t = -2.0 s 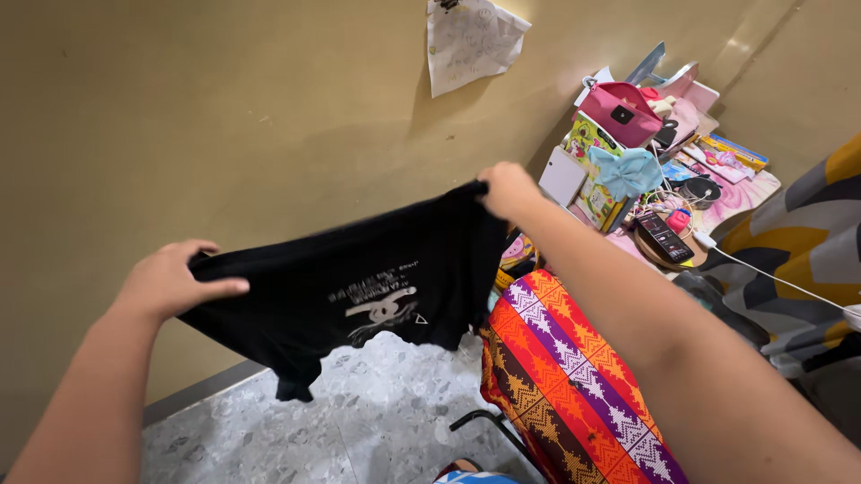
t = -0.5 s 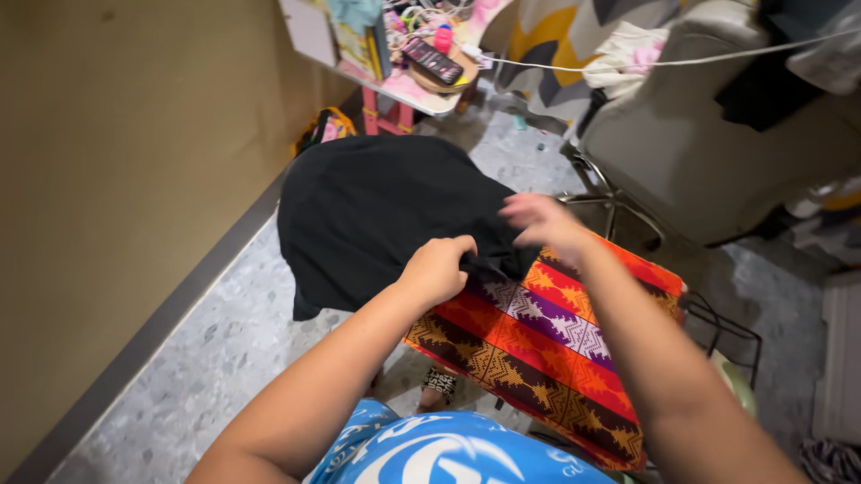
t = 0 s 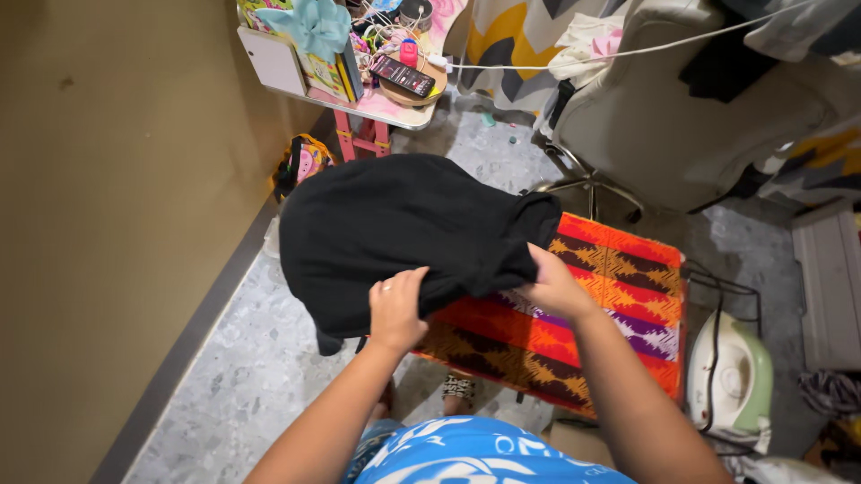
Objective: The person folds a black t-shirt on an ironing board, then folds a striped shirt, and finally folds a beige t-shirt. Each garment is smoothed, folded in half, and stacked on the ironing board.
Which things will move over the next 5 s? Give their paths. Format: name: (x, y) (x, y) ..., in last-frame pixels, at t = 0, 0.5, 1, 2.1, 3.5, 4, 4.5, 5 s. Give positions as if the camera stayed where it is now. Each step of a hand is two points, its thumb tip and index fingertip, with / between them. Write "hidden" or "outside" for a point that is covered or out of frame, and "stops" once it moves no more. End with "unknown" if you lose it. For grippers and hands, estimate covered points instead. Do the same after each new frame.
black t-shirt: (404, 239) (405, 231) (400, 239) (403, 250) (415, 273) (416, 274) (422, 260) (434, 229)
left hand: (424, 310)/(423, 268) (279, 277)/(277, 264) (227, 265)/(236, 248) (256, 299)/(275, 288) (218, 294)/(248, 289) (218, 297)/(244, 290) (219, 260)/(223, 239) (263, 197)/(281, 201)
right hand: (502, 283)/(500, 258) (500, 318)/(506, 294) (525, 338)/(526, 321) (557, 360)/(556, 353) (511, 392)/(529, 412) (494, 410)/(498, 399) (557, 371)/(550, 360) (601, 295)/(577, 285)

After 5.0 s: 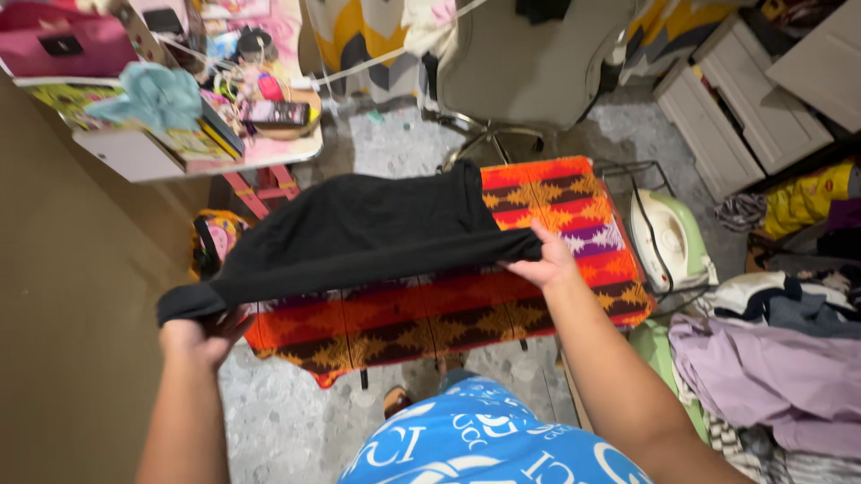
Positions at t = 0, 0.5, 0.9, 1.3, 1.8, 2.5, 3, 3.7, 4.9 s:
black t-shirt: (370, 235) (360, 84) (438, 197) (422, 256) (419, 266) (413, 256) (403, 239) (406, 239) (394, 230)
left hand: (196, 287)/(216, 283) (97, 129)/(95, 124) (242, 293)/(248, 265) (268, 348)/(280, 325) (268, 384)/(272, 369) (277, 364)/(287, 352) (240, 285)/(228, 286) (239, 310)/(241, 318) (209, 301)/(203, 297)
right hand: (535, 217)/(513, 219) (631, 24)/(593, 23) (599, 195)/(596, 195) (580, 267)/(581, 271) (600, 286)/(615, 277) (611, 260)/(620, 251) (543, 214)/(540, 207) (542, 194)/(550, 195) (559, 236)/(564, 236)

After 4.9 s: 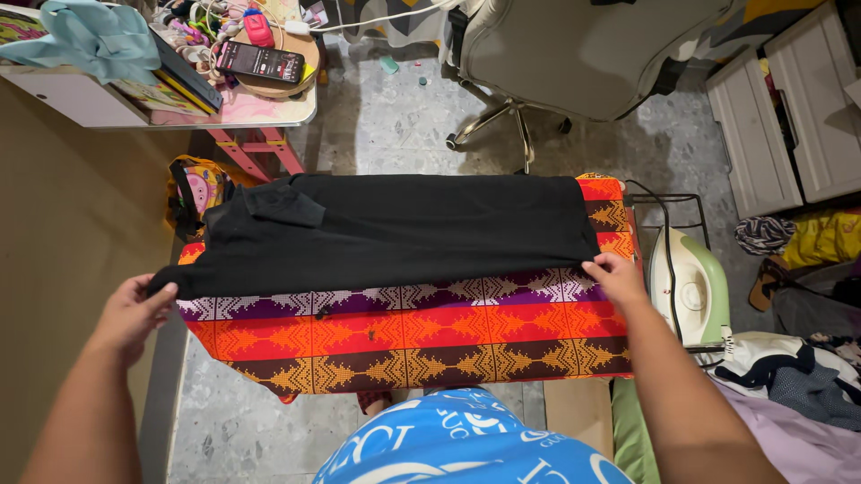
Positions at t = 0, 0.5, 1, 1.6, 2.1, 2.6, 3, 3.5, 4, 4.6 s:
black t-shirt: (397, 231) (399, 231) (389, 206) (410, 217) (416, 251) (419, 259) (414, 265) (409, 258) (412, 246) (397, 240)
left hand: (171, 287)/(167, 279) (146, 287)/(144, 274) (109, 229)/(102, 222) (129, 273)/(123, 257) (185, 348)/(171, 342) (202, 362)/(196, 354) (243, 301)/(230, 280) (267, 248)/(259, 245) (262, 230)/(254, 225) (275, 267)/(262, 268)
right hand: (584, 265)/(589, 264) (608, 251)/(613, 248) (621, 200)/(624, 202) (665, 235)/(676, 215) (632, 295)/(646, 281) (626, 313)/(638, 300) (594, 282)/(591, 257) (581, 259)/(583, 255) (538, 233)/(543, 209) (312, 253)/(259, 202)

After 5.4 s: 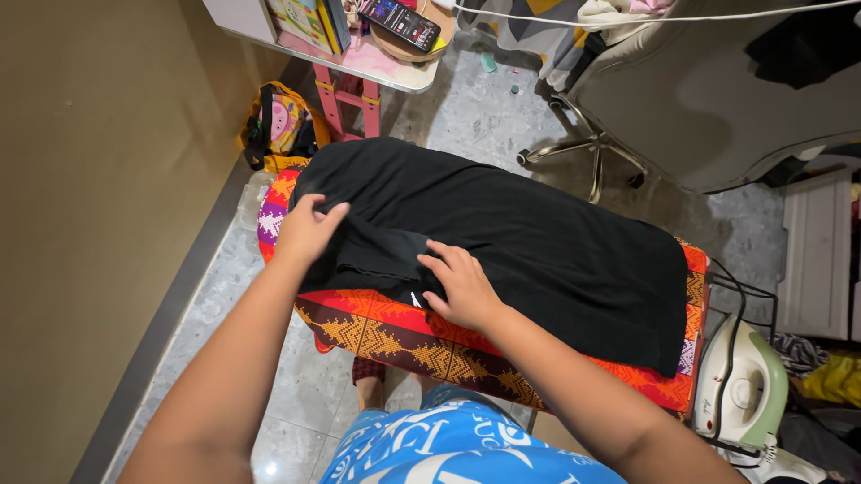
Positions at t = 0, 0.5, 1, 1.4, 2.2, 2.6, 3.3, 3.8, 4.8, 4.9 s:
black t-shirt: (491, 249) (483, 244) (480, 250) (491, 250) (485, 260) (483, 257) (482, 261) (480, 262) (461, 290) (458, 288)
left hand: (342, 215)/(321, 201) (253, 250)/(236, 251) (263, 260)/(260, 265) (254, 268)/(252, 257) (334, 236)/(329, 211) (355, 284)/(354, 244) (311, 281)/(348, 256) (292, 280)/(335, 262) (348, 167)/(320, 143) (352, 147)/(322, 135)
right hand: (429, 297)/(422, 258) (438, 274)/(447, 244) (432, 308)/(439, 298) (505, 325)/(527, 297) (635, 331)/(656, 310) (630, 348)/(652, 326) (580, 376)/(591, 335) (645, 387)/(627, 351) (639, 245)/(655, 228) (626, 234)/(647, 223)

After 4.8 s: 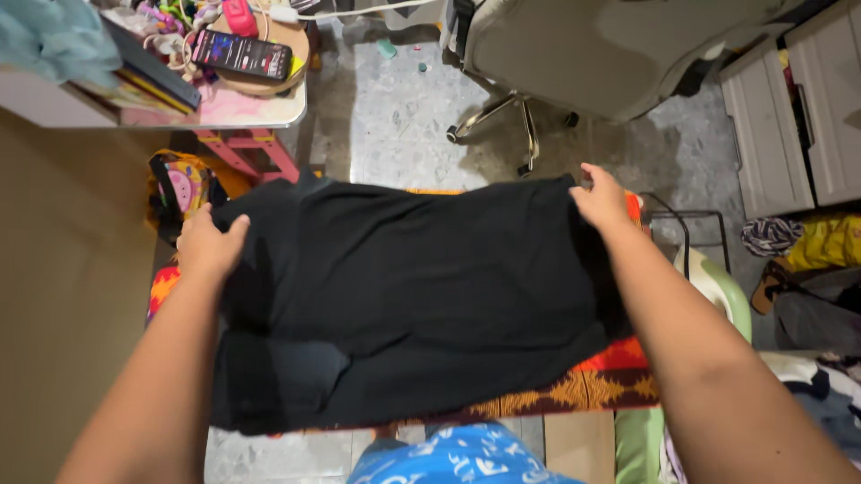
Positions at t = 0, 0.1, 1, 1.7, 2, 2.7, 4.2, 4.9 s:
black t-shirt: (410, 298) (408, 296) (401, 311) (422, 299) (418, 295) (417, 304) (432, 291) (424, 312)
left hand: (244, 219)/(206, 203) (243, 195)/(209, 192) (252, 224)/(222, 204) (339, 334)/(327, 303) (332, 353)/(319, 321) (330, 360)/(317, 328) (245, 177)/(234, 196) (201, 271)/(189, 249)
right hand: (575, 190)/(587, 166) (561, 181)/(579, 162) (613, 216)/(619, 217) (622, 332)/(645, 348) (611, 350)/(628, 362) (586, 331)/(595, 310) (582, 151)/(583, 160) (625, 259)/(620, 238)

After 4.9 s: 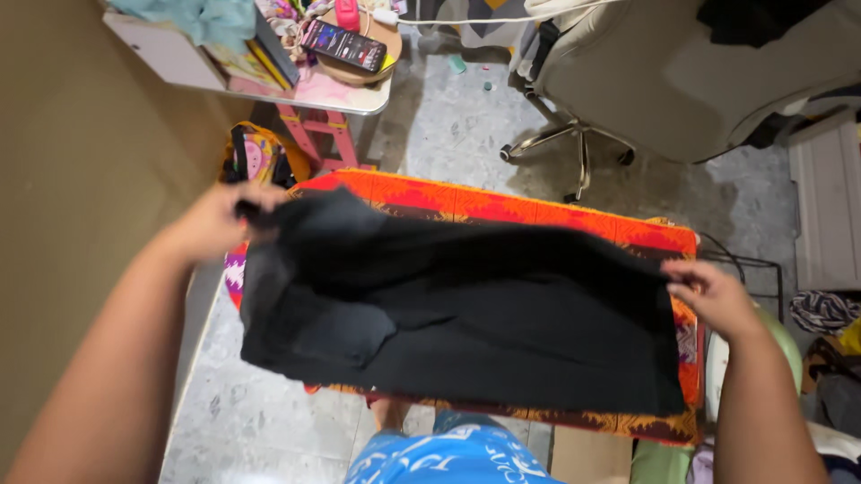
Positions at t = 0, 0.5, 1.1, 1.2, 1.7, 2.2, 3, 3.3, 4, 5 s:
black t-shirt: (464, 307) (461, 336) (462, 337) (461, 337) (461, 335) (460, 337) (460, 331) (450, 334) (445, 337) (442, 347)
left hand: (271, 233)/(266, 212) (265, 352)/(280, 332) (279, 357)/(286, 338) (278, 357)/(287, 338) (282, 297)/(273, 285) (302, 297)/(297, 305) (256, 248)/(260, 239) (238, 248)/(228, 233) (337, 320)/(314, 278) (326, 325)/(321, 313)
right hand: (668, 288)/(665, 268) (682, 372)/(671, 370) (398, 340)/(397, 308) (352, 337)/(356, 298) (370, 300)/(378, 294) (384, 291)/(392, 289) (353, 329)/(359, 289) (351, 325)/(357, 284) (498, 343)/(514, 315) (595, 348)/(607, 327)

